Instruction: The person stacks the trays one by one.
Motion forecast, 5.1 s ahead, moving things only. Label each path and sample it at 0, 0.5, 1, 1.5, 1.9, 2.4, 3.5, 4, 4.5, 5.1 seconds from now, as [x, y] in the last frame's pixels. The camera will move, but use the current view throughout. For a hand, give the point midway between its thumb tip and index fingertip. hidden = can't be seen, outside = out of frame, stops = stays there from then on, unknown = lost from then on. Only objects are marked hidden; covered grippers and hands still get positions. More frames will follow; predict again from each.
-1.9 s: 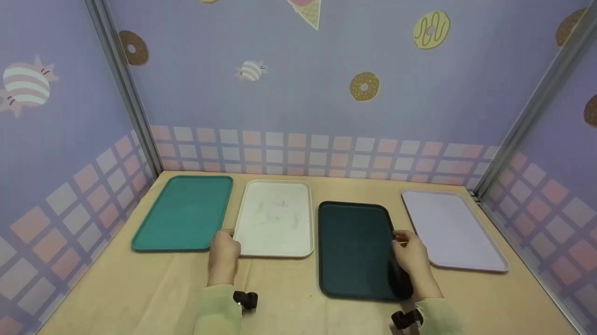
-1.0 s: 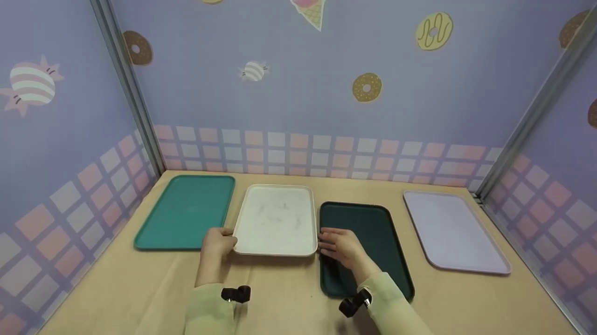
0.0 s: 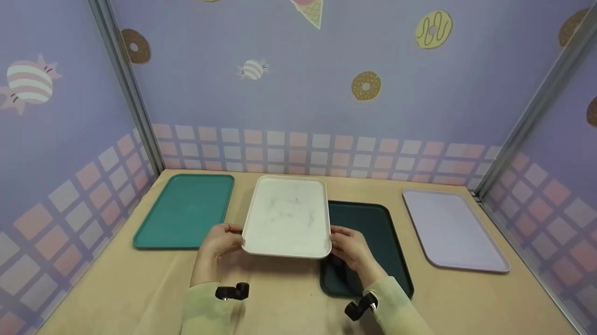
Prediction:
white tray: [288, 215] [314, 222] [345, 229] [361, 242] [363, 245] stops
left hand: [242, 232] [269, 227] [299, 236] [316, 248] [318, 251] stops
right hand: [325, 228] [353, 234] [383, 243] [399, 258] [402, 260] [403, 264] [403, 264] [405, 255] [440, 236] [494, 240]

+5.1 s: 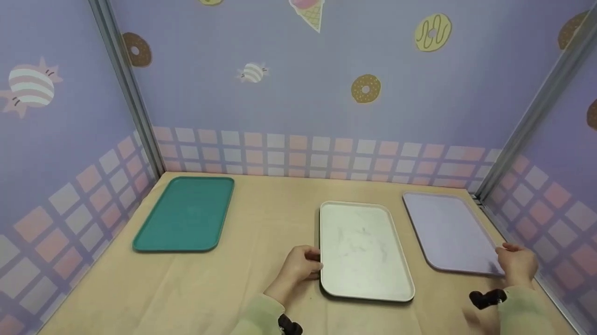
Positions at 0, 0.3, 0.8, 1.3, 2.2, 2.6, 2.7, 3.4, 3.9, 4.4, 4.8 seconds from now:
lavender tray: [451, 233] [451, 232] [451, 232] [447, 232] [444, 229] [424, 221] [414, 221] [379, 229] [371, 238] [364, 245] [364, 247]
left hand: [320, 257] [320, 258] [320, 257] [319, 257] [324, 234] [342, 233] [346, 231] [339, 230] [328, 237] [322, 244] [321, 245]

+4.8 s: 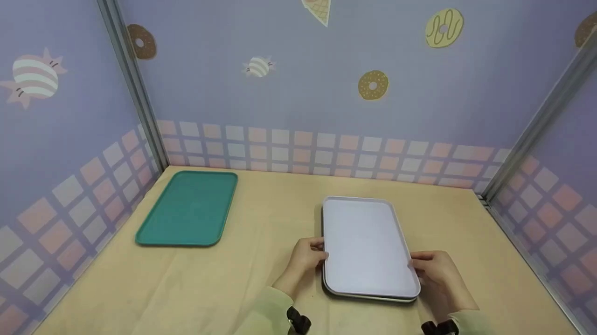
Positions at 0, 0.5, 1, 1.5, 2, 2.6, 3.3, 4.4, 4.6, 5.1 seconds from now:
teal tray: [189, 207] [189, 207] [189, 207] [189, 207] [189, 207] [189, 207] [189, 207] [212, 212] stops
left hand: [324, 243] [323, 243] [323, 243] [323, 244] [306, 238] [233, 213] [147, 220] [165, 230] [167, 233] [174, 231]

